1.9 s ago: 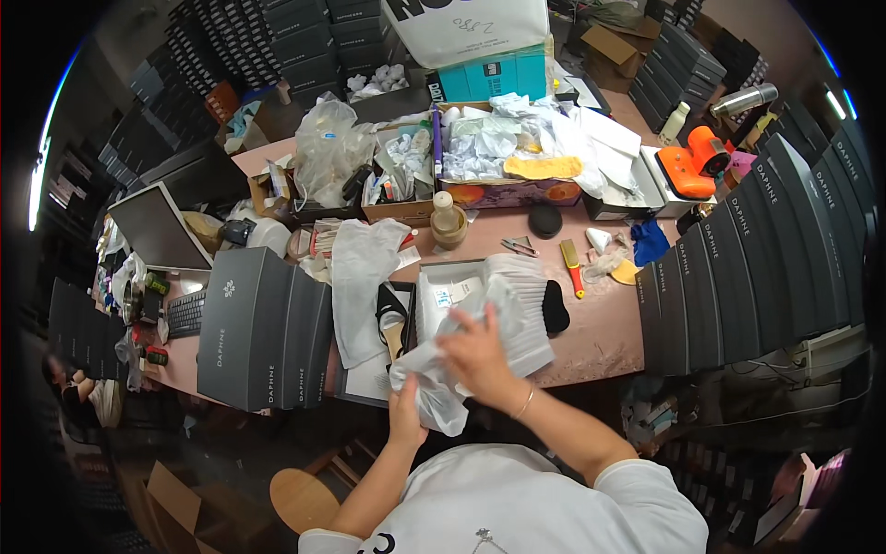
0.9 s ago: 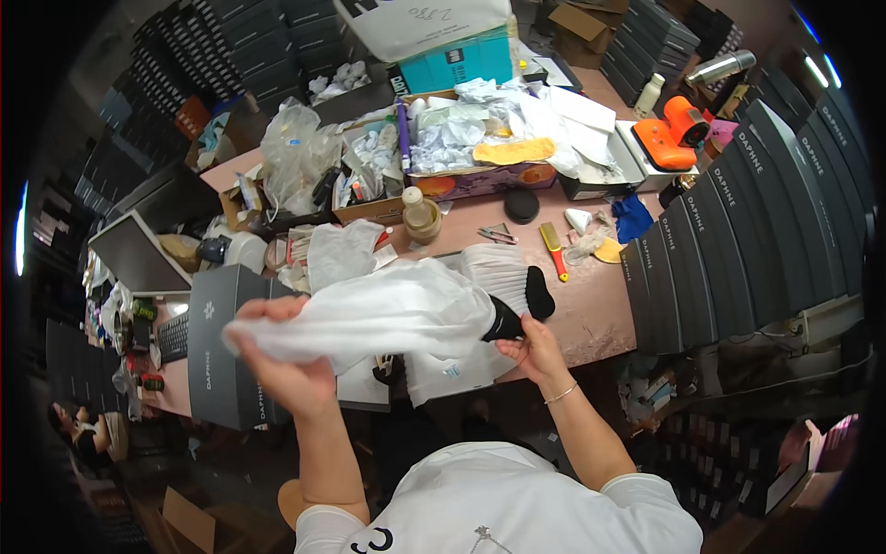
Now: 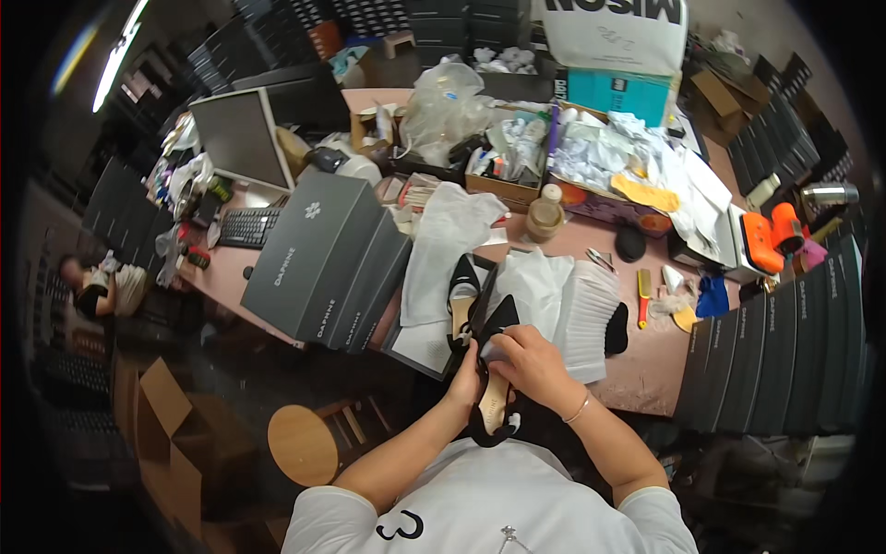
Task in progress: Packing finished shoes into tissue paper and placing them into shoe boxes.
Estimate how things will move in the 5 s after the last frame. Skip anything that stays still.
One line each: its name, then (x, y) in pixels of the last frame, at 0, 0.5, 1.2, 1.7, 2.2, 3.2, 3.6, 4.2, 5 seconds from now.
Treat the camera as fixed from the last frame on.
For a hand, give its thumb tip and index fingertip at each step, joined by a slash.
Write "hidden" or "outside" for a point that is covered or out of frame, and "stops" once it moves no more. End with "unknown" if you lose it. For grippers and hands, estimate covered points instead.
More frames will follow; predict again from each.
black slingback shoe: (494, 377) (510, 392) (485, 364) (486, 363) (478, 363) (470, 391) (482, 383) (489, 392) (488, 393)
crumpled tissue wad: (491, 350) (498, 366) (531, 325) hidden hidden hidden (530, 326) stops
white shoe toe insert: hidden hidden (482, 352) (514, 330) (543, 309) (541, 329) (517, 380) (487, 378) (492, 374)
left hand: (471, 340)/(512, 357) (474, 361)/(512, 362) (461, 344)/(497, 349) (460, 340)/(498, 345) (451, 338)/(489, 347) (462, 320)/(488, 321) (452, 351)/(493, 357) (489, 377)/(484, 370) (496, 386)/(503, 388)
right hand: (502, 358)/(502, 336) (500, 374)/(490, 336) (525, 339)/(533, 309) (491, 359)/(491, 349) (543, 330)/(542, 316) (539, 359)/(538, 351) (535, 373)/(540, 383) (508, 391)/(517, 383) (514, 387)/(523, 373)

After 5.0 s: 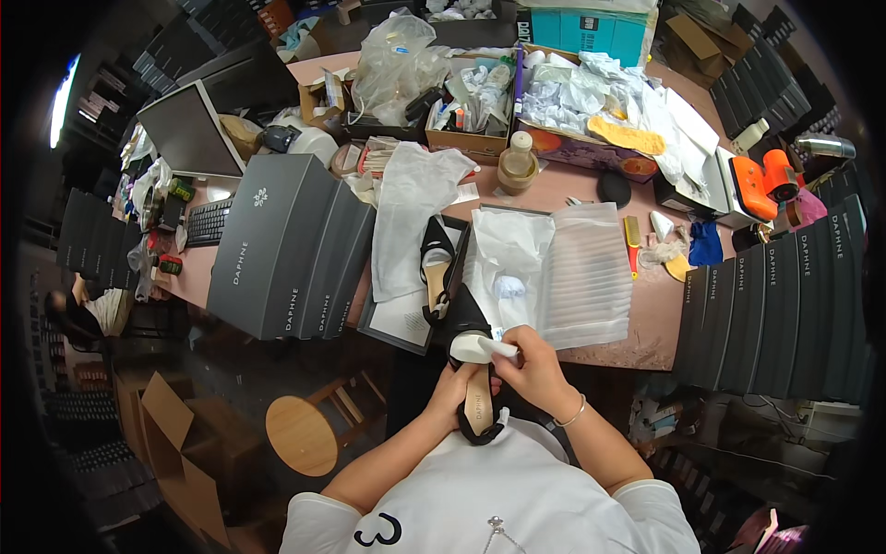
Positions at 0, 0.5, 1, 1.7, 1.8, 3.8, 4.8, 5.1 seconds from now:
black slingback shoe: (436, 266) (436, 266) (436, 266) (436, 266) (436, 266) (476, 292) (411, 268) (418, 278)
black slingback shoe: (472, 367) (458, 363) (466, 354) (508, 287) (502, 290) (493, 303) (493, 303) (498, 285)
crumpled tissue wad: (508, 288) (508, 288) (462, 332) (511, 267) (504, 270) hidden hidden hidden
white shoe toe insert: (472, 348) (455, 338) hidden hidden hidden hidden hidden hidden
black shoe polishing sponge: hidden hidden hidden hidden hidden (614, 237) (529, 298) (569, 310)
left hand: (479, 358)/(488, 358) (440, 341)/(481, 360) (441, 331)/(480, 344) (416, 285)/(419, 266) (413, 293)/(421, 272) (489, 295)/(488, 294) (425, 300)/(412, 287) (508, 290)/(509, 272)
right hand: (498, 360)/(506, 344) (495, 326)/(482, 284) (468, 353)/(471, 332) (520, 273)/(528, 238) (518, 279)/(522, 246) (611, 253)/(626, 233) (541, 309)/(532, 278) (579, 312)/(574, 292)

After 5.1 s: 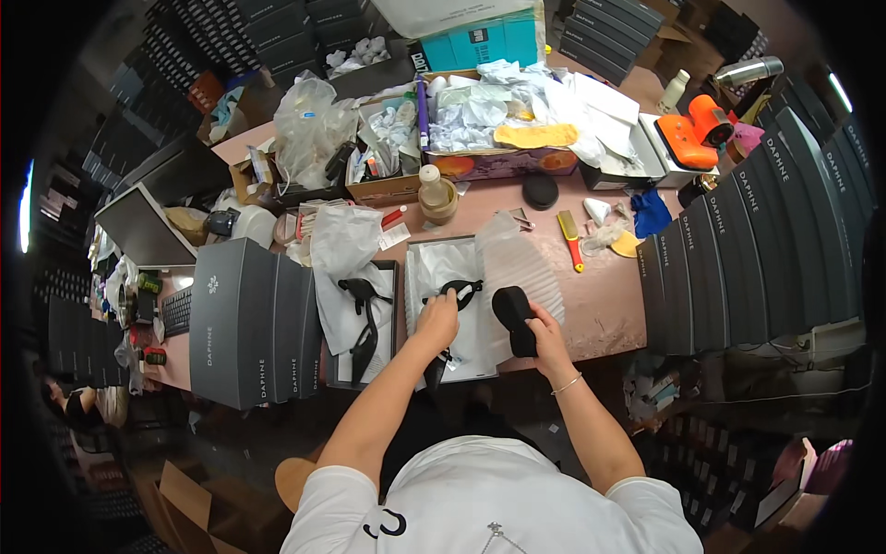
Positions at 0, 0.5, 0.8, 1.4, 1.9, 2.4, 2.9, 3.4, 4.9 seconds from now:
black slingback shoe: (448, 312) (452, 328) (439, 345) (428, 373) (409, 340) (440, 353) (495, 335) (516, 352) (595, 311)
white translucent shoe bag: (342, 266) (342, 266) (342, 266) (342, 266) (342, 266) (342, 266) (353, 236) (378, 254) (595, 315)
black shoe polishing sponge: (516, 320) (510, 317) (536, 314) (432, 319) (550, 226) (544, 279) stops
left hand: (457, 315)/(453, 298) (451, 316)/(459, 310) (420, 337)/(446, 318) (441, 372)/(432, 360) (418, 370)/(404, 364) (435, 379)/(448, 349) (328, 215)/(332, 214) (348, 304)/(354, 289) (415, 264)/(415, 256)
right hand: (527, 319)/(519, 301) (521, 318)/(513, 304) (550, 316)/(539, 297) (473, 335)/(445, 321) (550, 240)/(554, 220) (463, 411)/(437, 393) (544, 393)/(493, 334) (575, 406)/(513, 342) (580, 385)/(586, 375)

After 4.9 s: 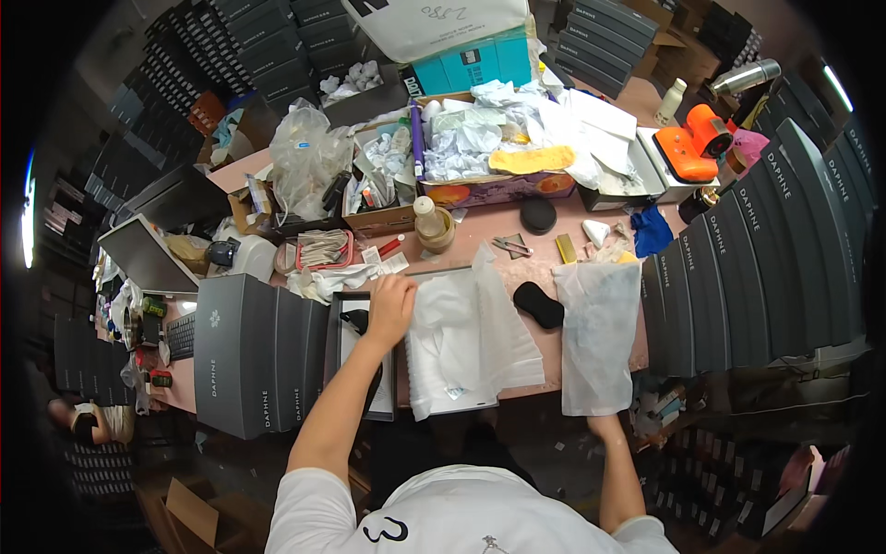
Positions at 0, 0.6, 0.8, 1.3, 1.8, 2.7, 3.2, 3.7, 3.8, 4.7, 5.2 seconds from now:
black slingback shoe: (357, 324) (357, 324) (357, 324) (357, 349) (420, 356) (409, 419) (425, 417) (415, 371) (422, 352) (444, 362) (412, 360)
white translucent shoe bag: (446, 337) (413, 426) (413, 445) (404, 431) (409, 430) (353, 390) (389, 381) (410, 379) (415, 377) (431, 379) (421, 379)
left hand: (414, 294)/(413, 287) (398, 421)/(388, 386) (390, 452)/(392, 441) (388, 439)/(382, 415) (389, 391)/(395, 380) (332, 374)/(329, 356) (395, 396)/(405, 370) (410, 434)/(421, 416) (432, 461)/(441, 434) (350, 352)/(338, 333) (481, 461)/(489, 443)
right hand: (583, 408)/(589, 396) (424, 417)/(411, 405) (408, 375)/(394, 361) (374, 335)/(374, 334) (458, 401)/(461, 397) (449, 437)/(418, 397) (490, 434)/(438, 427) (427, 379)/(407, 370) (433, 393)/(419, 371) (449, 424)/(446, 376) (404, 390)/(409, 342)

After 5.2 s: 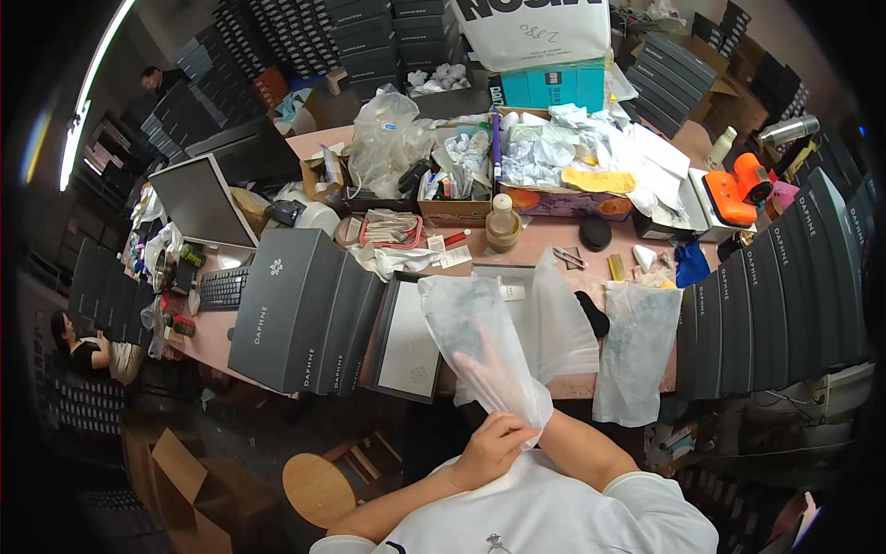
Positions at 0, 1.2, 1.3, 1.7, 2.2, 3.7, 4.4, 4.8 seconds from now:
black slingback shoe: (478, 339) (572, 329) (509, 317) (485, 339) (482, 330) hidden hidden hidden
black slingback shoe: (637, 346) (637, 346) (637, 346) (637, 346) (637, 346) (432, 411) (517, 336) hidden
white translucent shoe bag: (637, 350) (637, 350) (637, 350) (637, 350) (637, 350) (428, 404) (515, 337) hidden
white translucent shoe bag: (485, 357) (562, 339) (502, 327) (479, 351) (482, 330) hidden hidden hidden
grey Daphne shoe box lid: (410, 337) (410, 337) (410, 337) (410, 337) (410, 337) (410, 337) (410, 337) (447, 309)
white ribbed foam sheet: (561, 319) (561, 319) (561, 319) (561, 319) (481, 334) (522, 335) stops
left hand: (523, 449)/(535, 429) (497, 299)/(505, 289) (456, 331)/(461, 325) (459, 398)/(464, 401) (468, 410)/(466, 392) (391, 386)/(408, 376) (458, 364)/(445, 347) (430, 375)/(427, 371)
right hand: (460, 371)/(472, 326) (541, 380)/(544, 357) (494, 359)/(502, 338) (485, 377)/(494, 356) (487, 369)/(490, 350) (452, 462)/(434, 456) (530, 403)/(537, 382) (499, 362)/(507, 332)

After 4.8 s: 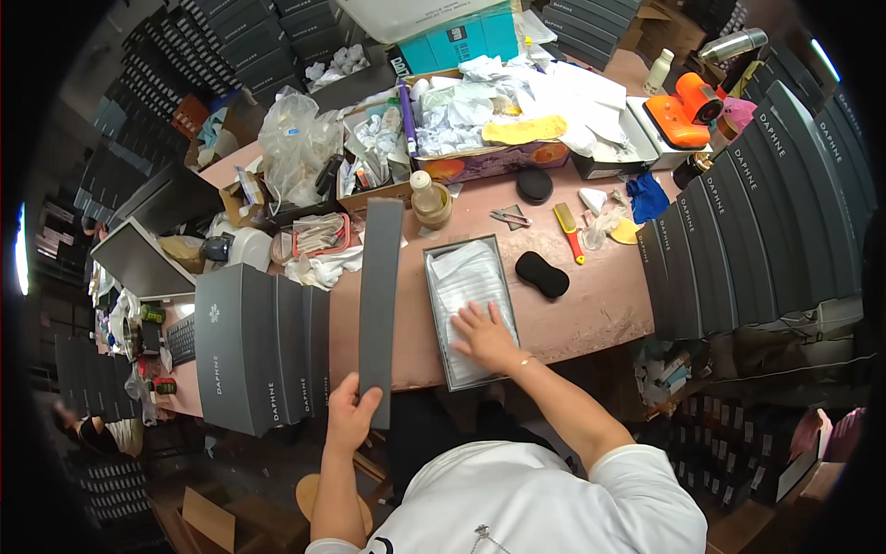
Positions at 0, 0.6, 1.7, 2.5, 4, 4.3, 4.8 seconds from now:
grey Daphne shoe box lid: (379, 313) (458, 316) hidden hidden hidden hidden hidden
grey Daphne shoe box lid: (223, 349) (223, 349) (223, 349) (465, 332) (351, 338) stops
grey shoe box base: (263, 352) (263, 352) hidden (465, 338) (460, 330) stops
white paper tags and sachet: hidden hidden hidden hidden (443, 288) (429, 322) (403, 368)
left hand: (379, 387)/(378, 381) (437, 346)/(429, 334) (317, 302)/(266, 254) (422, 338)/(433, 340) (401, 345)/(398, 333) (409, 325)/(441, 321) (367, 344)/(407, 333)
right hand: (456, 345)/(458, 312) (488, 318)/(491, 323) (784, 326)/(780, 313) (491, 327)/(500, 330) (473, 320)/(446, 294) (457, 346)/(440, 310) (450, 361)/(457, 352)

